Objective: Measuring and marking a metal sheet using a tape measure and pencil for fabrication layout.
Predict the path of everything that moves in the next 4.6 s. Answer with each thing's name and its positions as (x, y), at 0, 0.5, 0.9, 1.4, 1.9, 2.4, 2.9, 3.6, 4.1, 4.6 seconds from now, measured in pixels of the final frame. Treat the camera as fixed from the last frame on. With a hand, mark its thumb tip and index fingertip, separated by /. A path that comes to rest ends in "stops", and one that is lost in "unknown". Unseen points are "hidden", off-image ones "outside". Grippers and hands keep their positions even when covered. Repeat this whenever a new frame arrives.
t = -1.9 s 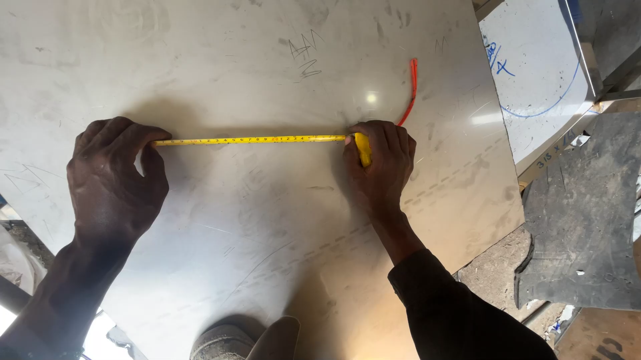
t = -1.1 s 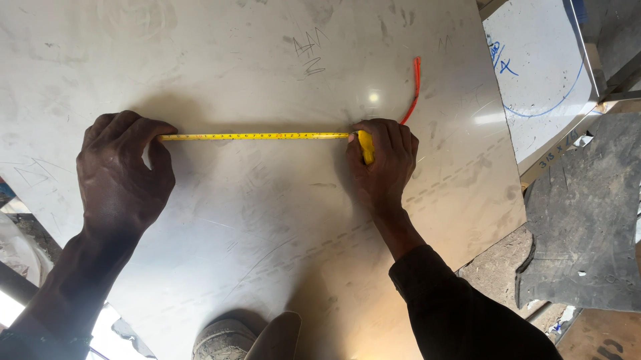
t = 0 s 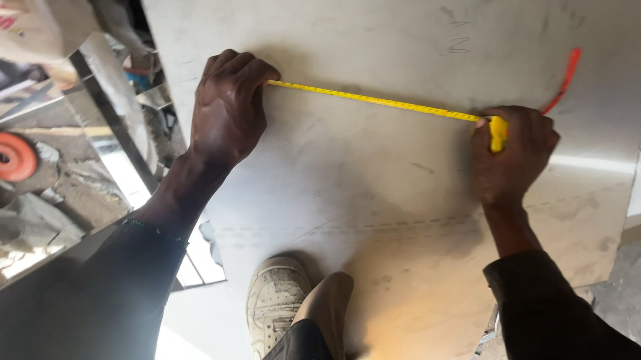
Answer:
yellow tape measure with red strap: (406, 105) (353, 122) (349, 124) (355, 104) (349, 104) (350, 97) (349, 89) stops
left hand: (255, 75)/(274, 83) (146, 127)/(159, 118) (171, 132)/(162, 115) (177, 132)/(176, 124) (176, 128)/(178, 125) (171, 126)/(176, 123) (164, 120)/(176, 124) stops
right hand: (486, 123)/(491, 113) (482, 122)/(483, 111) (479, 117)/(481, 112) (516, 83)/(518, 80) (500, 87)/(503, 80) (496, 75)/(496, 69) (495, 68)/(495, 61) stops

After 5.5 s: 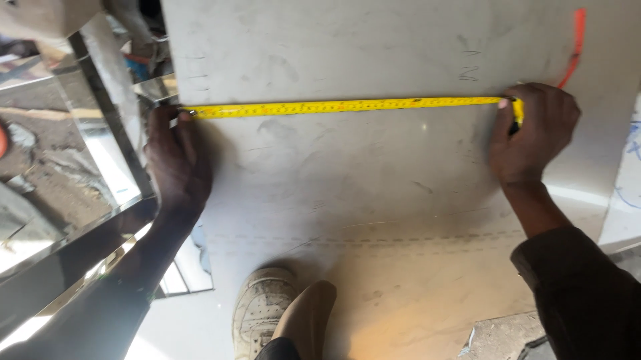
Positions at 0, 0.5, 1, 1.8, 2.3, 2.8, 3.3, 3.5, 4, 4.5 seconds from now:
yellow tape measure with red strap: (366, 104) (372, 103) (376, 102) (374, 108) (373, 109) (372, 107) (376, 101) (375, 102) (360, 115) (391, 81)
left hand: (179, 115)/(182, 112) (182, 114)/(185, 118) (183, 114)/(183, 117) (180, 128)/(188, 135) (180, 128)/(189, 141) (178, 124)/(186, 134) (176, 112)/(183, 124) (176, 114)/(183, 123) (150, 96)/(163, 108) outside
right hand: (509, 97)/(509, 93) (521, 94)/(516, 90) (519, 96)/(516, 89) (514, 98)/(511, 91) (516, 98)/(511, 90) (516, 95)/(512, 88) (516, 97)/(512, 88) (515, 98)/(511, 90) (499, 127)/(496, 119) (486, 194)/(492, 193)

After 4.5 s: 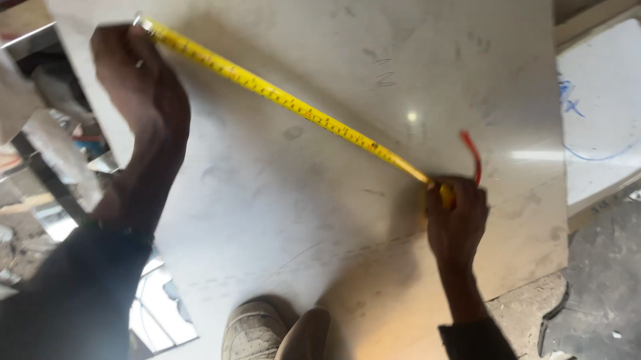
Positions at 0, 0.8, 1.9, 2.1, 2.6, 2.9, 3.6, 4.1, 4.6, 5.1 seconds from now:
yellow tape measure with red strap: (306, 112) (412, 137) (415, 174) (418, 176) (419, 182) (420, 185) (420, 187) (419, 186) (420, 193) (421, 195)
left hand: (128, 32)/(142, 45) (385, 60)/(399, 32) (386, 58)/(396, 58) (385, 56)/(398, 65) (387, 66)/(396, 68) (383, 72)/(397, 69) (385, 70)/(391, 64) (380, 65)/(394, 68) (385, 57)/(399, 59) (388, 52)/(402, 67)
right hand: (433, 188)/(439, 187) (437, 236)/(436, 231) (435, 316)/(464, 310) (434, 317)/(467, 310) (449, 322)/(461, 308) (449, 320)/(464, 311) (454, 315)/(461, 310) (453, 315)/(460, 310) (449, 322)/(456, 319) (451, 309)/(453, 304)

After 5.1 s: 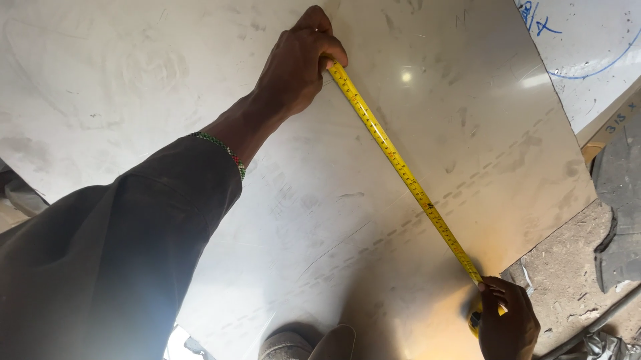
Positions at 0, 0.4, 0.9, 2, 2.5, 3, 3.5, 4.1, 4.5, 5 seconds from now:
yellow tape measure with red strap: (412, 184) (410, 187) (410, 183) (412, 177) (395, 146) (396, 143) (394, 143) (394, 143) (395, 145) (443, 212)
short yellow pencil: hidden hidden hidden hidden (427, 161) (426, 159) (424, 157) (424, 157) (423, 157) (402, 146)
left hand: (324, 55)/(344, 65) (319, 61)/(338, 67) (333, 70)/(340, 77) (309, 54)/(323, 52) (334, 66)/(340, 60) (316, 63)/(334, 68) (319, 61)/(334, 67) (338, 72)/(345, 69) (334, 68)/(342, 70) (316, 70)/(335, 73)
right hand: (485, 286)/(485, 280) (474, 306)/(491, 293) (474, 294)/(488, 283) (434, 225)/(457, 201) (406, 156)/(404, 157) (405, 153)/(402, 154) (403, 151)/(400, 150) (404, 152)/(400, 152) (403, 153)/(400, 153) (392, 137)/(379, 132)

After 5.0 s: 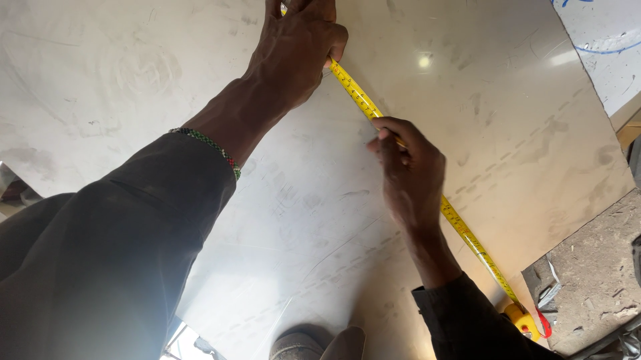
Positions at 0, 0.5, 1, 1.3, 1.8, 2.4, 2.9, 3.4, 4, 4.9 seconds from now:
yellow tape measure with red strap: (448, 210) (422, 176) (419, 173) (418, 171) (452, 212) (417, 171) stops
short yellow pencil: (398, 141) (362, 102) (355, 95) (352, 92) (352, 94) (353, 97) hidden hidden hidden (357, 83)
right hand: (386, 133)/(373, 127) (359, 100)/(362, 103) (350, 89)/(352, 96) (350, 91)/(349, 96) (351, 101)/(345, 108) (346, 85)/(346, 94) (346, 84)/(345, 96) (348, 92)/(343, 98) (346, 80)/(344, 98) (349, 82)/(338, 88)

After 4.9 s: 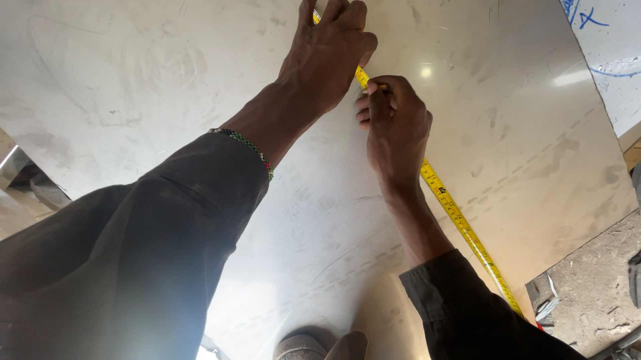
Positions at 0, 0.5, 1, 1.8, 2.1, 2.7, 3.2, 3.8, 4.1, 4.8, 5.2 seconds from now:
yellow tape measure with red strap: (435, 183) (434, 182) (440, 189) (432, 181) (403, 133) (430, 175) (437, 182) (438, 182) (442, 188) (409, 178) (436, 182)
short yellow pencil: (385, 91) (379, 92) hidden hidden (370, 170) hidden hidden hidden hidden hidden hidden
left hand: (340, 61)/(351, 67) (338, 60)/(349, 69) (343, 60)/(347, 64) (339, 56)/(346, 66) (341, 65)/(349, 65) (335, 72)/(347, 68) (334, 75)/(354, 80) (337, 71)/(355, 78) (349, 78)/(361, 77) (301, 51)/(301, 49) (341, 66)/(354, 65)
right hand: (377, 90)/(364, 95) (374, 90)/(360, 91) (382, 108)/(364, 107) (370, 80)/(359, 91) (372, 159)/(376, 182) (439, 191)/(449, 191) (445, 195)/(452, 198) (446, 196)/(453, 200) (470, 221)/(476, 217) (501, 270)/(505, 270) (502, 269)/(505, 267)

